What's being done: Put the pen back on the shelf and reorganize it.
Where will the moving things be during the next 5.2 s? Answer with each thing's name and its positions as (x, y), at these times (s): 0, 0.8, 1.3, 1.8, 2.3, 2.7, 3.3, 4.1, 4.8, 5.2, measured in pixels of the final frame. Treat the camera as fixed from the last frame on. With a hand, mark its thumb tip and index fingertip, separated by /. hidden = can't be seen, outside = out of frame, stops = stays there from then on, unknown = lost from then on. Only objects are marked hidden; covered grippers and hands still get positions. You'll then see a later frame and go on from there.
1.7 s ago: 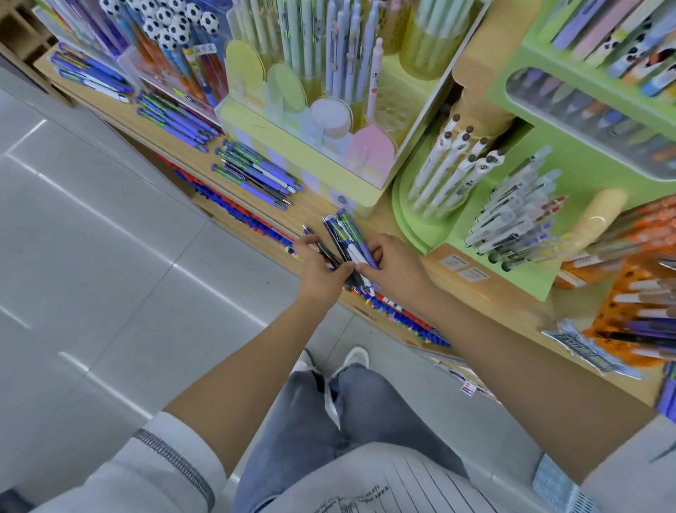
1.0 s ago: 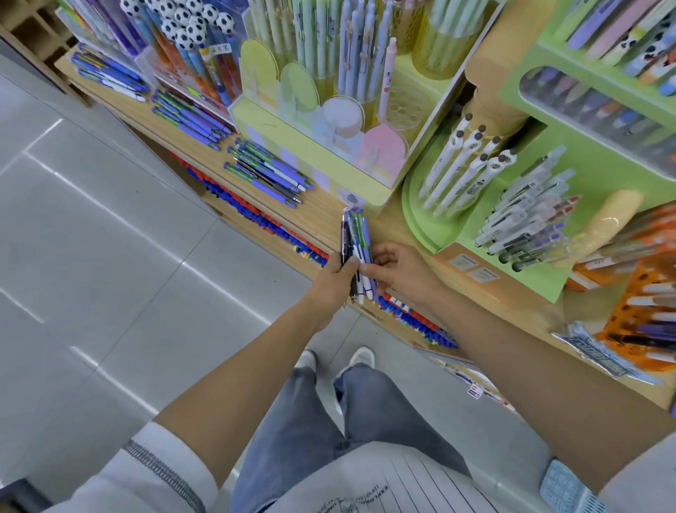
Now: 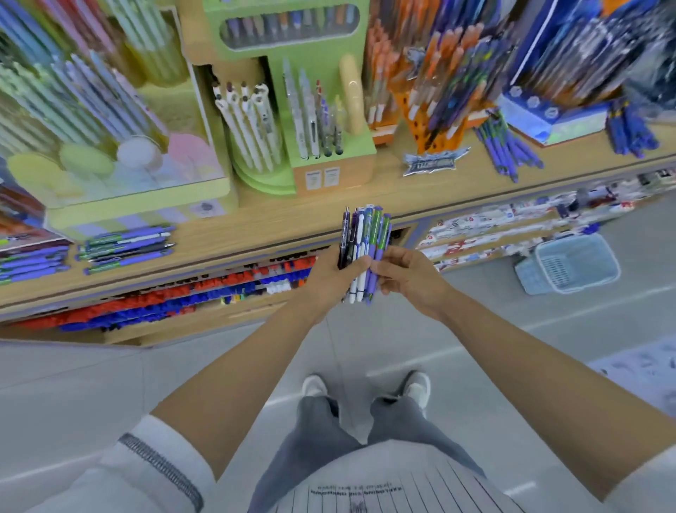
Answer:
bunch of purple and green pens: (378, 252) (545, 194) (531, 138) (514, 133) (529, 130) hidden hidden hidden hidden hidden
bunch of white pens: (361, 254) (517, 188) (507, 157) (511, 150) (505, 153) (558, 158) (674, 138) outside outside outside
black pen: (343, 246) (496, 182) (488, 153) (491, 151) (486, 153) (535, 159) (627, 145) outside outside outside
black pen: (349, 249) (502, 183) (493, 153) (496, 150) (491, 153) (540, 160) (632, 145) outside outside outside
left hand: (368, 255)/(368, 252) (512, 195)/(510, 195) (505, 165)/(501, 165) (513, 162)/(508, 155) (507, 166)/(504, 157) (554, 169)/(547, 167) (646, 150)/(636, 152) outside outside outside
right hand: (370, 267)/(365, 262) (541, 200)/(542, 198) (524, 145)/(527, 144) (516, 143)/(515, 124) (524, 152)/(522, 130) (549, 152)/(556, 158) (662, 135)/(655, 145) outside outside outside

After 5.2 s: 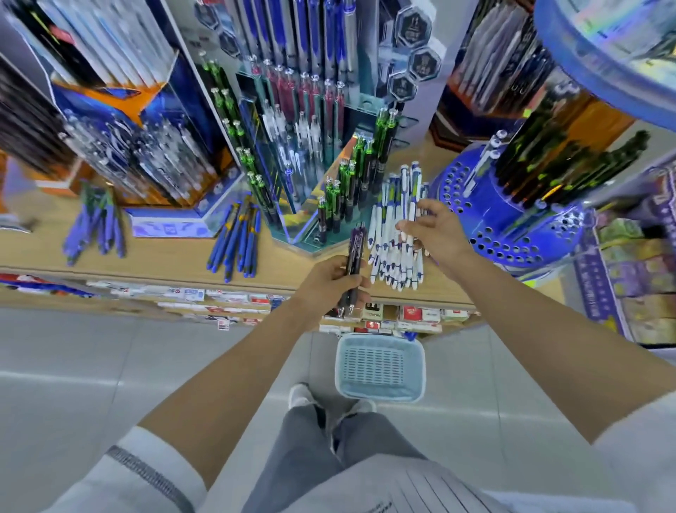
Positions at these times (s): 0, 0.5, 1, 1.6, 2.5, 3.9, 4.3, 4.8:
black pen: (350, 269) (348, 264) (347, 265) (410, 315) outside (552, 50) (521, 54) (520, 52)
black pen: (357, 270) (354, 266) (354, 266) (418, 317) outside (555, 44) (512, 50) (498, 55)
left hand: (358, 280)/(366, 269) (355, 279)/(363, 267) (357, 280)/(362, 268) (398, 337)/(404, 331) outside (541, 70)/(546, 67) (514, 72)/(516, 71) (516, 70)/(513, 70)
right hand: (397, 222)/(415, 204) (397, 215)/(409, 198) (397, 219)/(405, 204) (427, 295)/(428, 293) outside (562, 56)/(553, 54) (520, 53)/(512, 55) (512, 60)/(506, 57)

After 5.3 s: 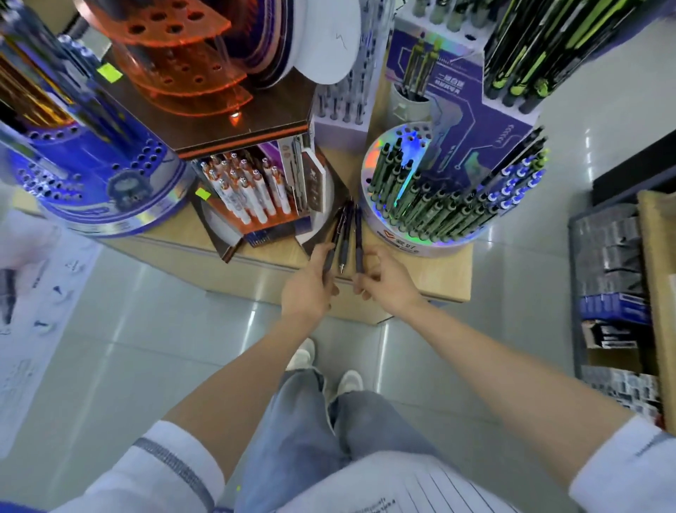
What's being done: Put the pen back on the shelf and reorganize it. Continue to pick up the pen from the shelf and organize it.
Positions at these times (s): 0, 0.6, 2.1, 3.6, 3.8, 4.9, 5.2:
left hand: (329, 271)/(332, 246) (307, 286)/(302, 271) outside outside outside outside outside
right hand: (357, 278)/(362, 256) (346, 271)/(347, 261) outside outside outside outside outside

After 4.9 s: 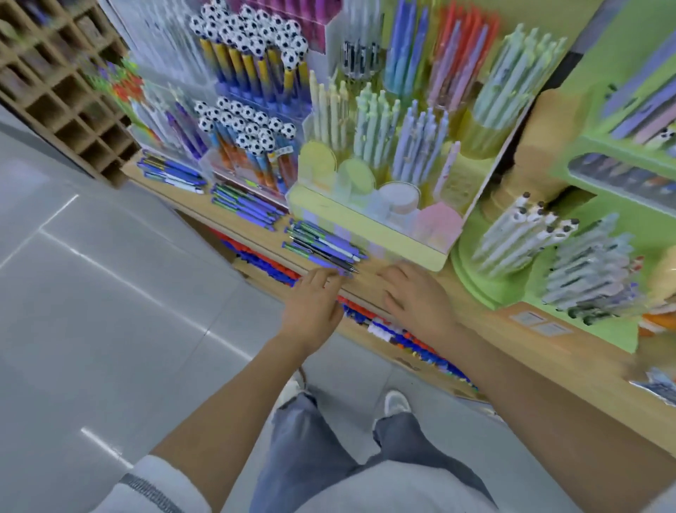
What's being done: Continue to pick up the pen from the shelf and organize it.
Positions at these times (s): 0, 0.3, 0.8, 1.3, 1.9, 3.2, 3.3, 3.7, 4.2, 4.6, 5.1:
bunch of purple and green pens: (315, 257) (315, 257) (312, 253) (316, 257) (301, 248) (276, 256) (279, 256) (286, 257) (289, 257) (288, 254) (289, 251)
bunch of purple and green pens: (330, 238) (330, 238) (330, 238) (330, 238) (330, 238) (330, 238) (321, 246) (324, 247) stops
left hand: (333, 305)/(343, 284) (283, 278)/(295, 256) (288, 270)/(299, 249) (288, 268)/(292, 245) (297, 248)/(300, 256) (281, 246)/(281, 250) (283, 246)/(282, 249) (288, 247)/(292, 250) (291, 246)/(296, 250) stops
right hand: (386, 292)/(380, 281) (332, 274)/(332, 255) (331, 258)/(332, 244) (331, 266)/(329, 257) (310, 268)/(317, 270) (316, 265)/(325, 248) (318, 256)/(327, 244) (332, 257)/(338, 247) (326, 260)/(332, 246) stops

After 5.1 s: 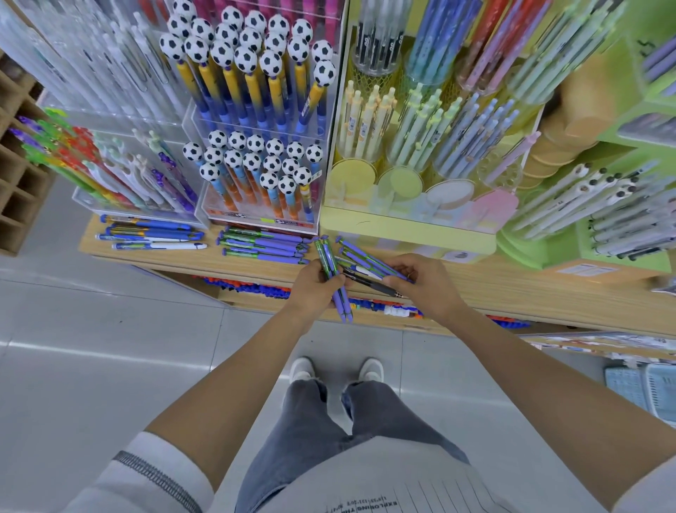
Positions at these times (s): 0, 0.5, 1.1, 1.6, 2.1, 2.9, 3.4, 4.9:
bunch of purple and green pens: (335, 279) (337, 290) (533, 380) outside outside outside outside outside
bunch of purple and green pens: (372, 261) (391, 287) (575, 401) outside outside outside outside outside
left hand: (340, 275)/(342, 271) (344, 287)/(343, 288) (536, 384)/(535, 392) outside outside outside outside outside
right hand: (386, 279)/(382, 266) (397, 299)/(391, 297) (595, 424)/(581, 412) outside outside outside outside outside

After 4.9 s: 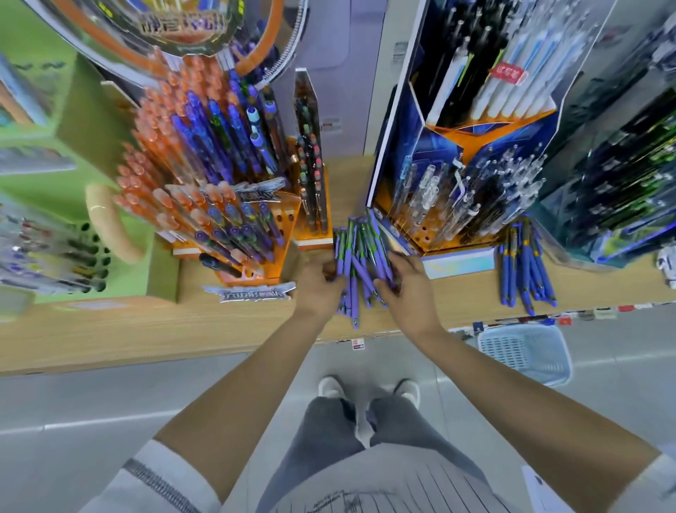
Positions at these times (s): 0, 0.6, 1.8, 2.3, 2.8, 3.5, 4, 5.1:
black pen: outside outside outside outside outside outside (183, 399) (633, 299)
white pen: outside outside outside outside outside outside (218, 433) outside
left hand: (340, 279)/(346, 262) (360, 289)/(329, 248) (62, 413)/(65, 380) outside outside outside (182, 422)/(163, 435) (624, 312)/(613, 307)
right hand: (379, 281)/(385, 252) (368, 294)/(381, 255) (127, 372)/(112, 360) outside outside outside (219, 462)/(225, 464) outside

